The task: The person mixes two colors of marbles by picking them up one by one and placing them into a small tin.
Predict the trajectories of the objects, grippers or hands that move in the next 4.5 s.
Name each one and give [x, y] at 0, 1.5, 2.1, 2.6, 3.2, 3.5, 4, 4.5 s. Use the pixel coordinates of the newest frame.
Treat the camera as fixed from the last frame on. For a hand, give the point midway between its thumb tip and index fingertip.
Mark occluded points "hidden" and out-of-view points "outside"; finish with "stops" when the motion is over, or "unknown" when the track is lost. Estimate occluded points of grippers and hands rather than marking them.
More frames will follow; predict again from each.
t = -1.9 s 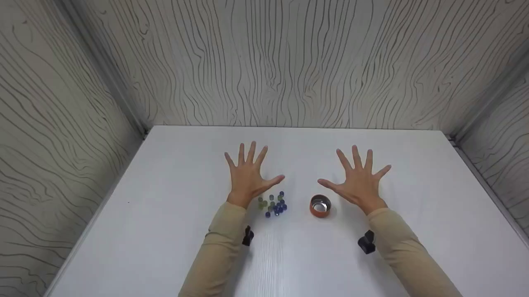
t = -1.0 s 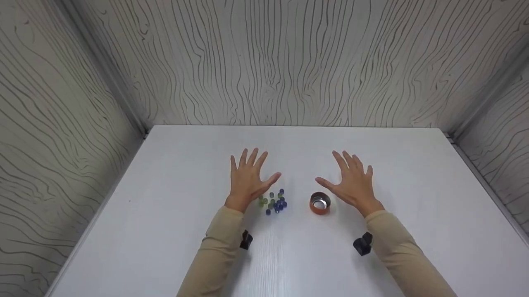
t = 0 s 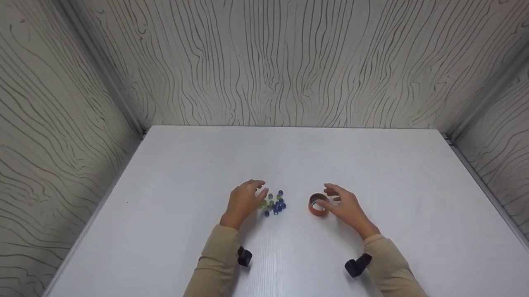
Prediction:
green glass marble: [260, 198] [260, 198] [260, 197] [260, 197] [260, 197] [261, 196] [267, 195] [278, 196]
left hand: [272, 193] [264, 203] [265, 204] [266, 204] [266, 202] [267, 203] [274, 203] [284, 204]
right hand: [327, 200] [314, 208] stops

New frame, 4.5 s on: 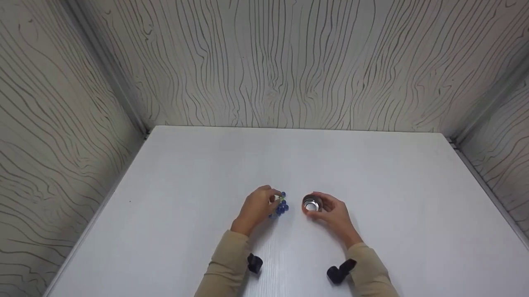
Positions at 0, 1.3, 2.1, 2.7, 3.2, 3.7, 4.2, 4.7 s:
green glass marble: [281, 198] [298, 201] [305, 201] [307, 203] hidden hidden hidden hidden
left hand: [287, 206] [305, 208] [311, 209] [311, 209] [307, 209] [300, 205] [291, 204] [281, 204]

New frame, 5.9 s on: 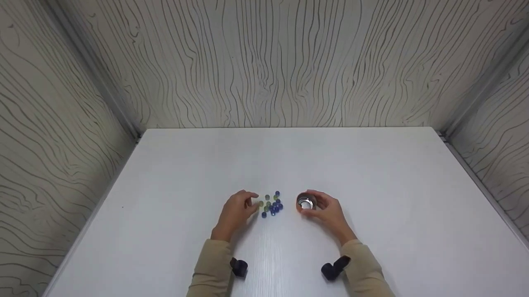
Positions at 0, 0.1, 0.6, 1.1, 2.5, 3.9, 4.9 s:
green glass marble: [257, 206] [257, 206] [256, 206] [256, 206] [257, 205] [269, 204] [271, 203]
left hand: [264, 208] [263, 209] [263, 213] [262, 214] [263, 212] [275, 211] [277, 211]

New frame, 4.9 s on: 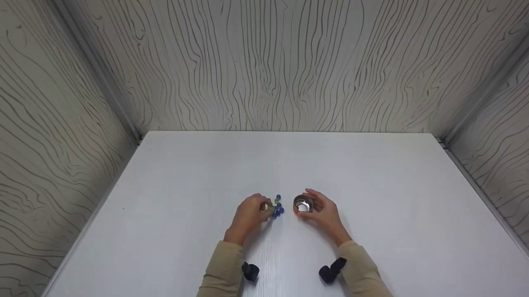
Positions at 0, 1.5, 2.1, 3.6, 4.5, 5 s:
green glass marble: [272, 206] [282, 203] [287, 202] [294, 202] [298, 203] hidden
left hand: [278, 215] [288, 210] [293, 210] [301, 210] stops

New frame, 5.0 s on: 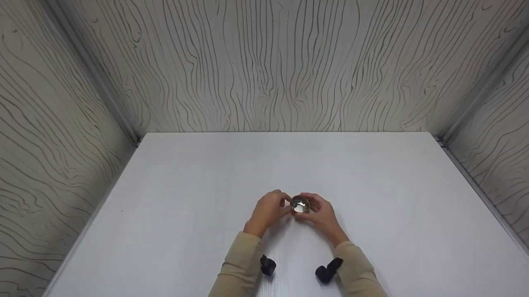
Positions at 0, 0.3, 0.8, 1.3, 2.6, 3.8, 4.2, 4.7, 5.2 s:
left hand: [297, 212] [295, 210] [290, 207] [286, 205] [283, 200] [283, 203] stops

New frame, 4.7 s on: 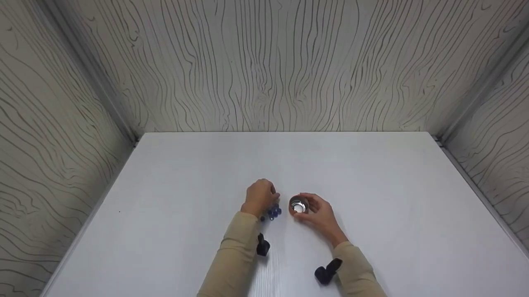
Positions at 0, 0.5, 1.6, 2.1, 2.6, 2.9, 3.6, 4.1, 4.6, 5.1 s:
blue glass marble: [278, 196] [280, 196] [284, 198] [288, 199] [291, 201] [293, 200] [294, 201] [295, 202] hidden hidden
left hand: [283, 202] [285, 203] [288, 204] [292, 205] [294, 206] [297, 207] [299, 207] [301, 210] [297, 207] [293, 203]

